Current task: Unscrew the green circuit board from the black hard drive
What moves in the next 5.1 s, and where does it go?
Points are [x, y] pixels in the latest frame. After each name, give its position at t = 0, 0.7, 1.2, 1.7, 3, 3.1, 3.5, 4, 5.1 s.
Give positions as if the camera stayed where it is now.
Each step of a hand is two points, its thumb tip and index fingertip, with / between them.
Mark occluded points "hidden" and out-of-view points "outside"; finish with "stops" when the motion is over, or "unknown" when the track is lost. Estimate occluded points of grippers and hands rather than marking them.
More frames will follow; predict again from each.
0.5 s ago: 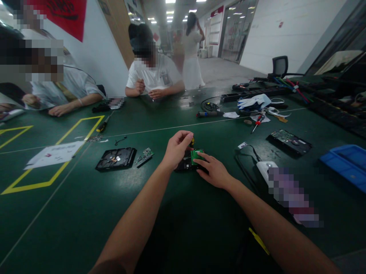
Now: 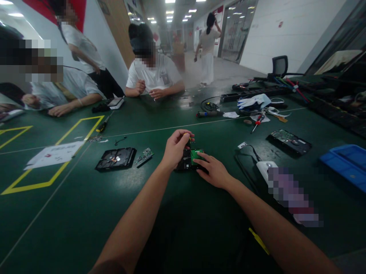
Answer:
left hand: [190, 134]/[191, 133] [196, 138]/[195, 136] [195, 137]/[197, 133] [196, 138]/[198, 134] [193, 135]/[195, 134] [194, 136]/[194, 135] [197, 138]/[194, 138] [192, 134]/[196, 134] [194, 137]/[196, 134]

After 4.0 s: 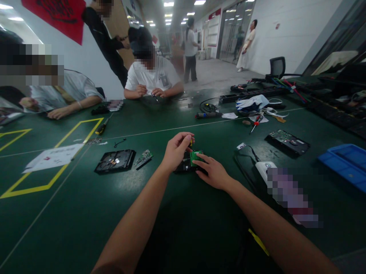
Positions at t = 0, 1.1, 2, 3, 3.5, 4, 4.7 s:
left hand: [191, 136]/[195, 136] [193, 138]/[195, 135] [188, 136]/[194, 135] [190, 140]/[194, 126] [190, 142]/[193, 125] [192, 143]/[198, 129] [192, 144]/[197, 130]

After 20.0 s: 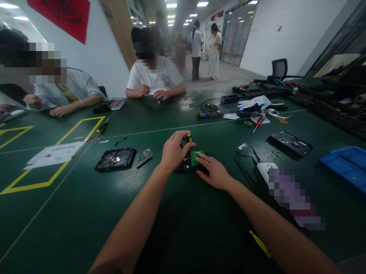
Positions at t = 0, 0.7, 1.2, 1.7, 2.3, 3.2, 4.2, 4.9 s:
left hand: [194, 142]/[190, 132] [192, 143]/[199, 131] [192, 140]/[195, 131] [197, 143]/[198, 135] [188, 135]/[193, 133] [189, 136]/[194, 135] [188, 136]/[194, 137] [190, 134]/[193, 135]

